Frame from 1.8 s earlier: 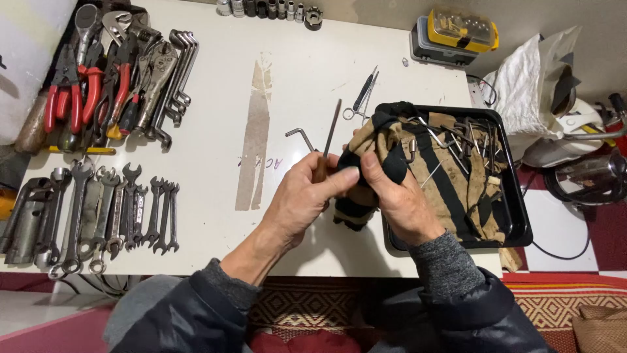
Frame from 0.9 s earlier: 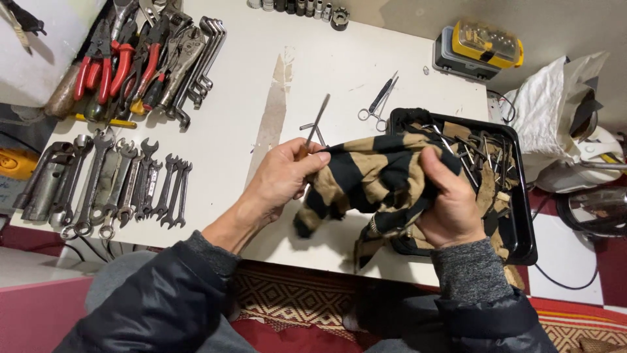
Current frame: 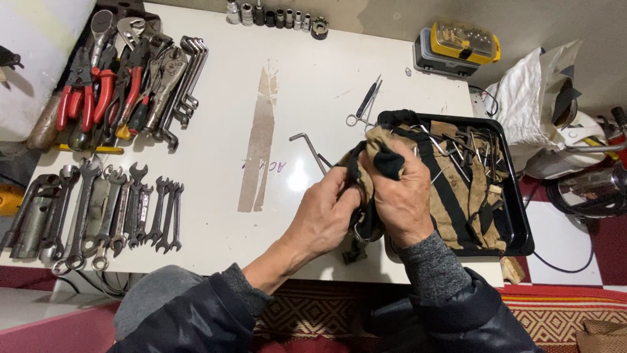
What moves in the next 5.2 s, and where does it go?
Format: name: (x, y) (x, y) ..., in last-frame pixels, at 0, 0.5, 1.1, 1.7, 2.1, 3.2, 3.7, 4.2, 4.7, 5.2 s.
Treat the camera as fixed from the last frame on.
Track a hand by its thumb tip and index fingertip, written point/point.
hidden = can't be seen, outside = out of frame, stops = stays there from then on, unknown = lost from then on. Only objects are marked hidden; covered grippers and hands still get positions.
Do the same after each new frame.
screwdriver with amber handle: (328, 159) (343, 162) (356, 183) (358, 175) (347, 164) (358, 174) (359, 181) (363, 174) (356, 174) (357, 168)
black and tan striped cloth: (370, 181) (392, 160) (389, 160) (379, 167) (394, 162) (386, 166) (381, 168) (395, 163) (378, 169) (399, 162)
left hand: (358, 189)/(363, 186) (334, 169)/(348, 169) (352, 179)/(365, 198) (354, 168)/(362, 189) (343, 163)/(351, 181) (349, 170)/(365, 186) (365, 193)/(357, 193) (361, 181)/(363, 191) (359, 176)/(359, 182) (359, 178)/(358, 185)
right hand: (356, 153)/(360, 140) (395, 114)/(399, 110) (399, 125)/(401, 113) (373, 142)/(381, 140) (414, 118)/(411, 128) (391, 135)/(395, 131) (371, 141)/(382, 144) (397, 131)/(405, 131) (371, 140)/(385, 145) (405, 131)/(413, 137)

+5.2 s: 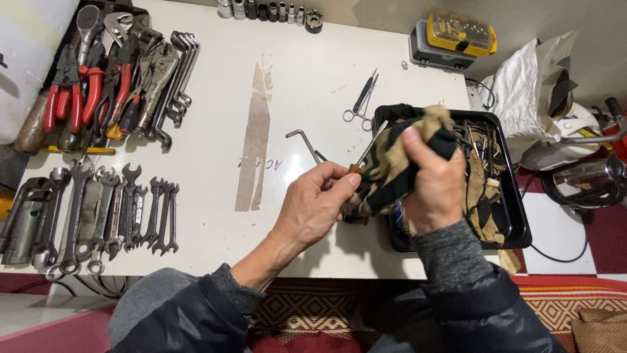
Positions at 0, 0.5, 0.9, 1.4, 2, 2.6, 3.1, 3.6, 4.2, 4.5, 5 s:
screwdriver with amber handle: (357, 166) (368, 177) (365, 175) (362, 173) (359, 170) (357, 168) (355, 166) (363, 174) (357, 177) (356, 175) (356, 181)
black and tan striped cloth: (399, 160) (398, 158) (373, 176) (398, 157) (389, 155) (371, 166) (386, 161) (390, 153) (374, 161) (402, 150) (379, 159)
left hand: (358, 176)/(357, 183) (366, 185)/(363, 188) (362, 175)/(359, 176) (350, 179)/(363, 189) (353, 169)/(362, 190) (351, 164)/(359, 187) (350, 165)/(358, 182) (359, 174)/(362, 194) (352, 164)/(364, 185) (347, 165)/(359, 189) (353, 166)/(361, 186)
right hand: (405, 128)/(413, 134) (403, 121)/(414, 125) (356, 156)/(371, 134) (403, 126)/(410, 130) (390, 124)/(403, 128) (366, 141)/(376, 138) (377, 125)/(387, 131) (409, 123)/(419, 125) (370, 138)/(379, 140) (426, 113)/(429, 121) (387, 140)/(399, 139)

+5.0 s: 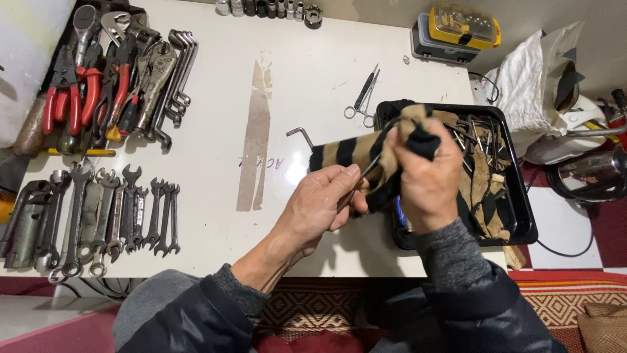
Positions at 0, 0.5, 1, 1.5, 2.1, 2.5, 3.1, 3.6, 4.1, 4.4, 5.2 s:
screwdriver with amber handle: (359, 179) (347, 184) (356, 178) (361, 171) (360, 175) (359, 179) (357, 176) (357, 177) (357, 177) (351, 177) (337, 175)
black and tan striped cloth: (382, 157) (370, 171) (403, 149) (380, 156) (372, 170) (397, 150) (383, 157) (373, 166) (404, 146) (381, 170) (382, 188)
left hand: (355, 164)/(364, 184) (347, 158)/(361, 182) (348, 164)/(358, 185) (358, 165)/(369, 184) (355, 165)/(365, 186) (350, 170)/(362, 191) (351, 162)/(364, 186) (355, 160)/(366, 186) (351, 167)/(364, 194) (353, 165)/(366, 191) (339, 150)/(335, 172)
right hand: (389, 137)/(402, 136) (347, 157)/(362, 160) (434, 113)/(438, 119) (379, 138)/(385, 143) (360, 158)/(373, 159) (418, 114)/(428, 122) (378, 132)/(389, 143) (346, 158)/(361, 151) (430, 113)/(434, 124) (366, 157)/(379, 152) (373, 163)/(384, 148)

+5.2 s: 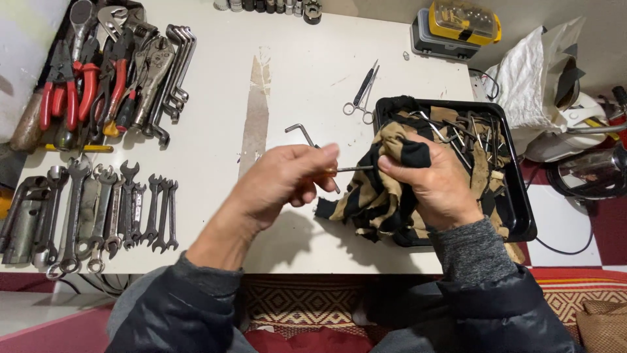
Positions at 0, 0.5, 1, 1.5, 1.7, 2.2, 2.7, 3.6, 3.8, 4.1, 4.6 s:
screwdriver with amber handle: (335, 171) (315, 146) (334, 158) (353, 169) (350, 168) (344, 167) (351, 180) (352, 174) (345, 178) (353, 180) (345, 185)
black and tan striped cloth: (380, 184) (350, 199) (377, 161) (400, 152) (375, 160) (381, 157) (386, 154) (391, 152) (369, 163) (388, 156) (368, 164)
left hand: (336, 145)/(333, 168) (315, 133)/(328, 135) (353, 164)/(373, 163) (346, 164)/(363, 169) (346, 167)/(363, 174) (338, 160)/(349, 159) (346, 171)/(364, 174) (346, 165)/(355, 155) (339, 163)/(351, 152) (346, 170)/(359, 159) (342, 167)/(357, 157)
right hand: (371, 159)/(382, 144) (343, 177)/(348, 157) (360, 154)/(368, 142) (398, 129)/(393, 121) (358, 155)/(364, 146) (383, 135)/(381, 130) (373, 130)/(377, 127) (379, 134)/(381, 130) (353, 152)/(365, 137) (381, 123)/(384, 115) (360, 161)/(362, 149)

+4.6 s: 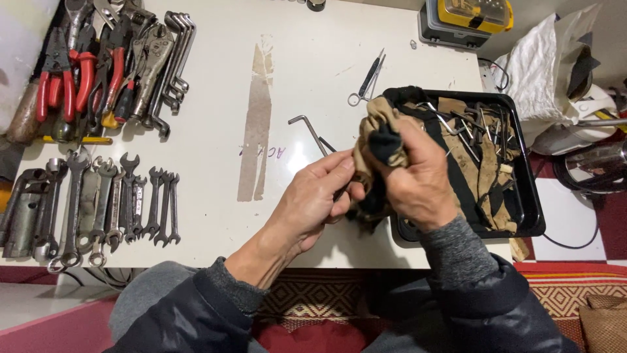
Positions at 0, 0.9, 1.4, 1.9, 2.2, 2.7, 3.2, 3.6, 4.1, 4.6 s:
screwdriver with amber handle: (351, 178) (362, 171) (357, 179) (364, 174) (361, 179) (374, 195) (367, 192) (353, 176) (357, 177) (351, 170)
black and tan striped cloth: (375, 157) (399, 149) (386, 150) (387, 154) (385, 174) (389, 168) (381, 178) (388, 146) (388, 153) (388, 147)
left hand: (348, 159)/(364, 150) (356, 165)/(373, 164) (356, 164)/(369, 155) (361, 167)/(376, 164) (362, 184)/(368, 170) (374, 185)/(376, 214) (365, 185)/(376, 203) (348, 164)/(365, 171) (353, 167)/(369, 168) (347, 159)/(362, 163)
right hand: (367, 153)/(369, 140) (398, 113)/(401, 103) (359, 142)/(368, 126) (368, 142)/(372, 129) (369, 143)/(378, 166) (377, 127)/(385, 174) (372, 137)/(368, 162) (394, 122)/(376, 122) (395, 111)/(380, 131) (391, 120)/(388, 110)

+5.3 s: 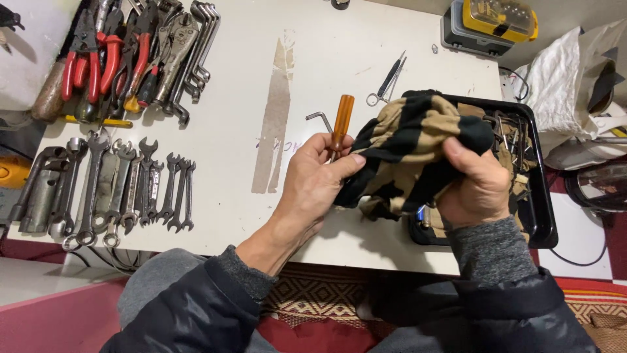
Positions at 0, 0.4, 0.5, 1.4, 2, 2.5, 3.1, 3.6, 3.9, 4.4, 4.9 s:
screwdriver with amber handle: (335, 151) (352, 152) (353, 149) (367, 152) (377, 155) (384, 175) (373, 188) (361, 179) (370, 189) (361, 181) (382, 176)
black and tan striped cloth: (409, 152) (389, 175) (390, 172) (383, 150) (412, 140) (426, 131) (406, 133) (391, 131) (397, 134) (396, 130) (422, 123)
left hand: (362, 158)/(348, 141) (366, 162)/(364, 147) (362, 154)/(367, 144) (370, 162)/(375, 170) (374, 157)/(374, 182) (383, 169)/(391, 190) (381, 172)/(387, 187) (369, 158)/(378, 171) (379, 170)/(384, 186) (373, 160)/(378, 169) (378, 172)/(383, 186)
right hand: (446, 148)/(443, 114) (382, 172)/(378, 143) (388, 163)/(382, 139) (376, 159)/(393, 142) (412, 165)/(426, 140) (424, 127)/(446, 125) (407, 125)/(421, 119) (392, 146)/(407, 103) (404, 125)/(409, 124) (396, 144)/(405, 101) (418, 109)/(421, 99)

